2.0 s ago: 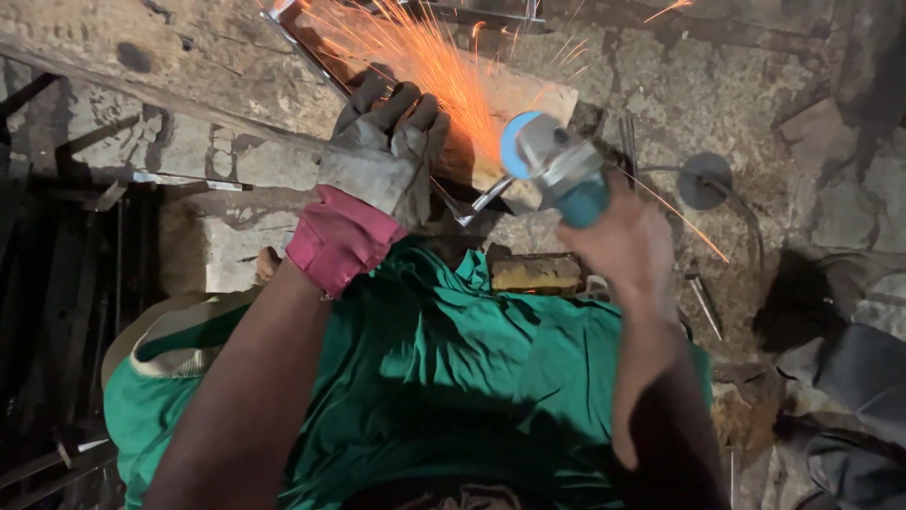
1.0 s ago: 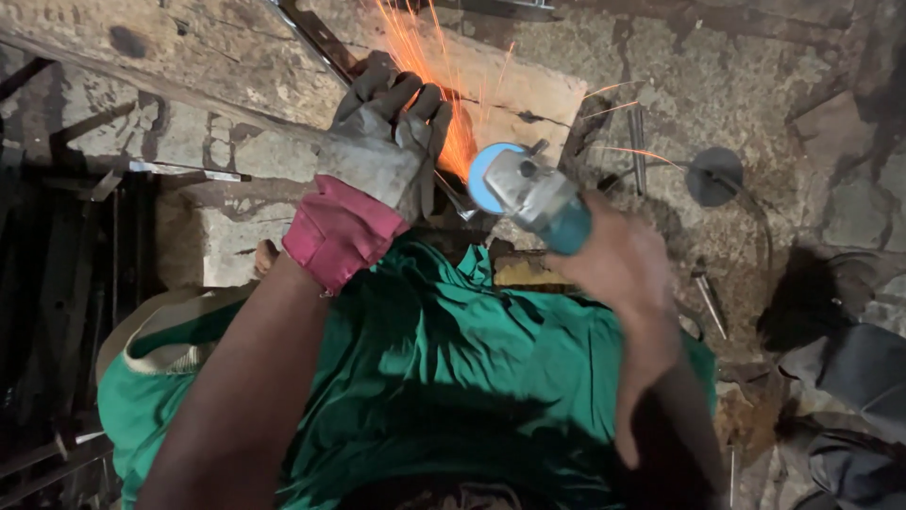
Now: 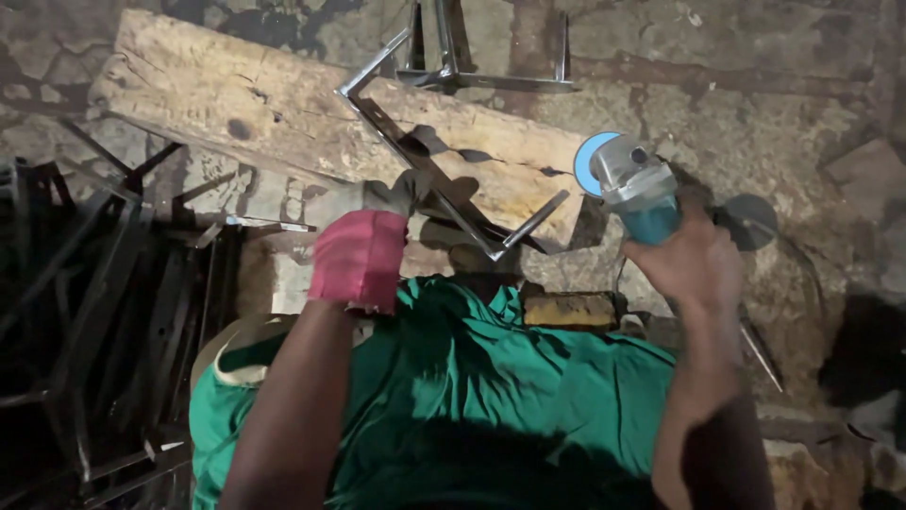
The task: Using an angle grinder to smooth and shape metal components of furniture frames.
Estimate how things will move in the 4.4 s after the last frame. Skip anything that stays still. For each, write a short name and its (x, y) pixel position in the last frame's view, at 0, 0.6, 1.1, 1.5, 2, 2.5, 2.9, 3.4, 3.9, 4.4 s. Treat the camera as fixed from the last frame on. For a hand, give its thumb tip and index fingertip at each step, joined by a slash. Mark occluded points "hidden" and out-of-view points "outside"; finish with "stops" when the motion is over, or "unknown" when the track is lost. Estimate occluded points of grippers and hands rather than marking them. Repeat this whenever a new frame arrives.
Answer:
teal angle grinder with blue disc: (640, 195) (651, 189) (654, 186) (651, 186) (619, 193) (520, 227) (568, 190) (603, 173) (586, 182) (548, 208)
U-shaped steel frame bracket: (425, 181) (399, 177) (363, 135) (307, 120) (336, 130) (380, 120) (380, 120) (339, 139) (369, 133) (387, 138)
left hand: (416, 236)/(396, 225) (430, 186)/(443, 176) (384, 158)/(389, 175) (338, 125)/(356, 124) (383, 127)/(376, 121) (461, 149)/(438, 131) (410, 134)/(401, 122) (373, 141)/(383, 147) (427, 155)/(387, 137) (417, 147)/(403, 135)
right hand: (627, 245)/(681, 196) (634, 243)/(687, 194) (635, 237)/(691, 190) (635, 237)/(687, 193) (613, 246)/(660, 201) (531, 270)/(569, 216) (558, 243)/(604, 193) (595, 224)/(640, 183) (584, 235)/(626, 183) (552, 262)/(590, 206)

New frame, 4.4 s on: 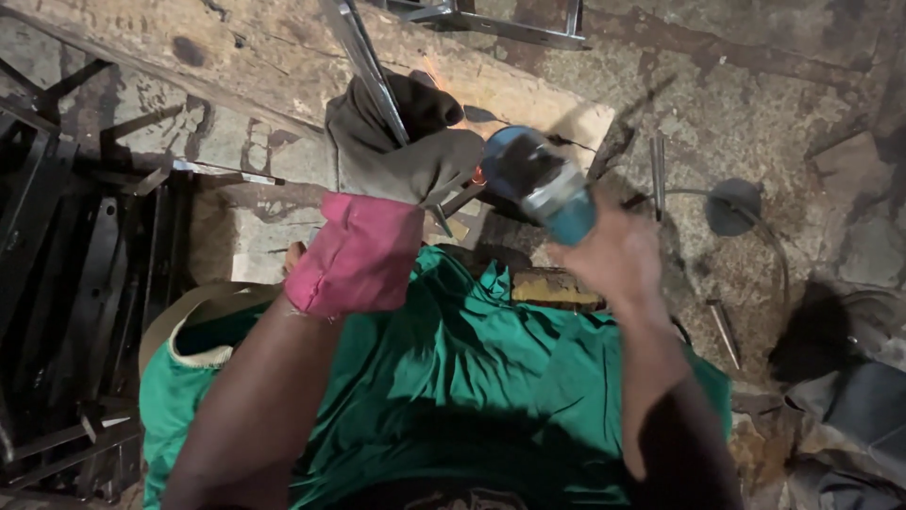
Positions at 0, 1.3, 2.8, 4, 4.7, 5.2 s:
teal angle grinder with blue disc: (549, 191) (566, 206) (605, 187) (571, 186) (569, 179) (580, 173)
U-shaped steel frame bracket: (385, 102) (354, 139) (343, 71) (367, 102) stops
left hand: (421, 116)/(405, 100) (325, 64)/(336, 74) (351, 103)/(350, 86) (381, 136)/(334, 100) (380, 142)/(332, 100) (382, 143)/(348, 107)
right hand: (550, 250)/(593, 193) (568, 264)/(611, 213) (584, 238)/(640, 195) (555, 244)/(564, 213) (555, 232)/(565, 206) (564, 226)/(579, 184)

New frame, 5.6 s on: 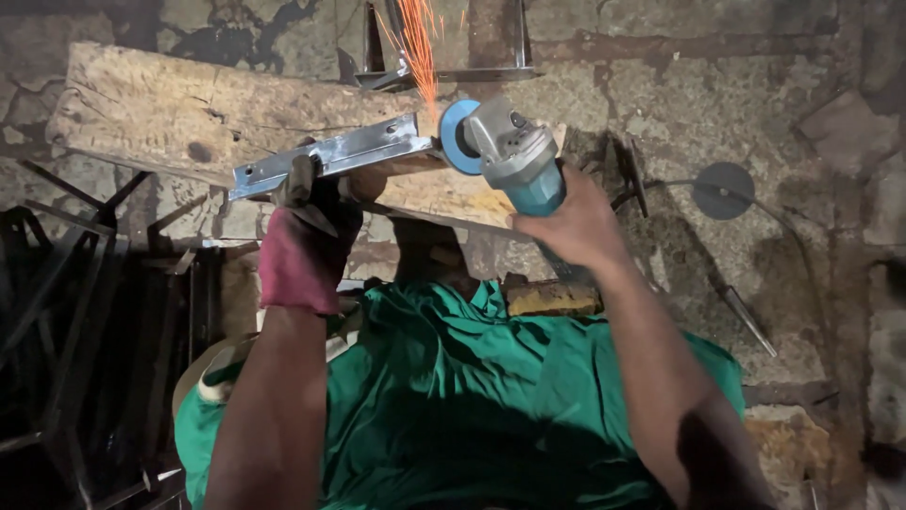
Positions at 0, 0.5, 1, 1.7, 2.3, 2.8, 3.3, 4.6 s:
teal angle grinder with blue disc: (520, 163) (523, 166) (528, 168) (534, 174) (538, 170) (660, 108) (702, 103) hidden
U-shaped steel frame bracket: (333, 156) (330, 155) (335, 151) (333, 157) (338, 156) (247, 86) outside hidden
left hand: (349, 184)/(326, 159) (346, 186)/(312, 165) (355, 187)/(328, 165) (347, 185)/(322, 157) (334, 186)/(299, 161) (305, 89)/(252, 74) outside (90, 337)/(47, 348)
right hand: (515, 224)/(536, 181) (515, 228)/(533, 183) (518, 230)/(537, 189) (531, 232)/(563, 180) (531, 226)/(549, 190) (616, 158)/(643, 127) (654, 149)/(677, 122) unknown

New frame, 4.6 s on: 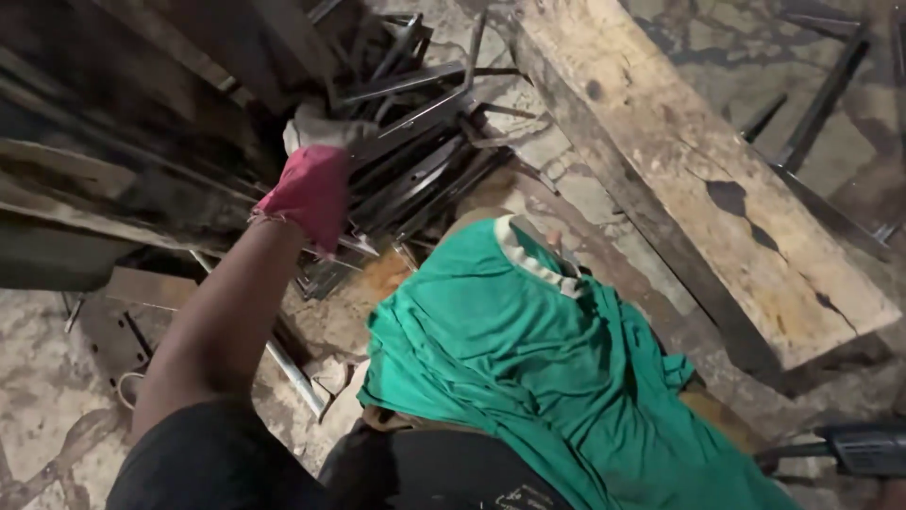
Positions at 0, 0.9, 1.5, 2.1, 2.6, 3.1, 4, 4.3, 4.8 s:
teal angle grinder with blue disc: hidden (857, 395) outside outside outside outside outside outside outside
U-shaped steel frame bracket: (403, 127) (368, 122) (398, 112) (629, 10) (705, 175) (714, 180) (724, 218) (731, 227) (730, 245)
left hand: (360, 138)/(328, 123) (356, 155)/(354, 160) (351, 139)/(343, 143) (549, 103)/(521, 130) (593, 170)/(597, 173) (590, 159)/(583, 170) (646, 180)/(625, 171) (659, 182)/(661, 173) (651, 218)/(635, 221)

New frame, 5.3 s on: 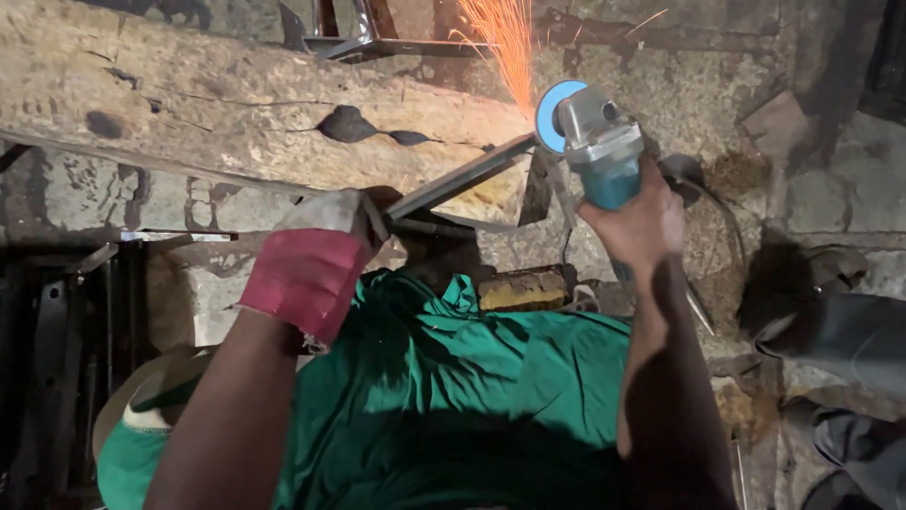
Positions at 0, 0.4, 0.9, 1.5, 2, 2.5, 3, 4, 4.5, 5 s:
teal angle grinder with blue disc: (602, 154) (589, 151) (589, 151) (589, 147) (583, 150) (586, 149) (583, 151) (580, 147) (594, 150) (580, 155)
U-shaped steel frame bracket: (462, 177) (456, 176) (456, 179) (456, 176) (457, 173) (456, 174) (457, 174) (458, 170) (440, 177) (441, 176)
left hand: (377, 220)/(367, 214) (380, 216)/(396, 201) (378, 219)/(376, 217) (384, 227)/(369, 227) (375, 221)/(363, 219) (382, 215)/(364, 223) (380, 213)/(368, 223) (381, 207)/(388, 208) (359, 207)/(379, 197) (347, 208)/(369, 196)
right hand: (585, 205)/(629, 161) (570, 201)/(622, 155) (569, 198)/(620, 160) (570, 196)/(622, 150) (568, 199)/(620, 155) (569, 199)/(622, 153) (565, 201)/(624, 150) (566, 196)/(620, 153) (577, 204)/(635, 150) (564, 206)/(615, 157)

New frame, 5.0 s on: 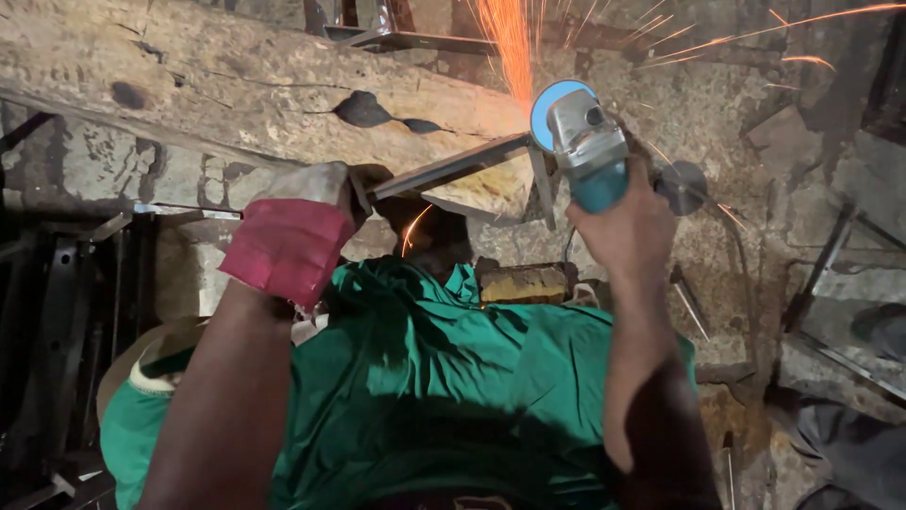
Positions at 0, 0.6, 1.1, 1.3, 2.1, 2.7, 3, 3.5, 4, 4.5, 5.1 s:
teal angle grinder with blue disc: (590, 154) (578, 158) (580, 154) (584, 151) (572, 158) (602, 150) (581, 150) (576, 150) (582, 149) (585, 143) (577, 139)
left hand: (359, 191)/(381, 181) (363, 186)/(387, 175) (357, 187)/(384, 173) (356, 193)/(382, 178) (364, 184)/(389, 179) (362, 187)/(392, 181) (357, 179)/(389, 172) (359, 176)/(389, 170) (330, 214)/(352, 208) (316, 218)/(339, 213) (312, 223)/(333, 218)
right hand: (571, 204)/(624, 158) (564, 204)/(617, 159) (563, 198)/(617, 167) (564, 195)/(620, 170) (559, 200)/(613, 159) (581, 201)/(634, 151) (563, 198)/(616, 162) (560, 196)/(614, 159) (566, 197)/(618, 166) (565, 193)/(620, 147) (559, 187)/(619, 139)

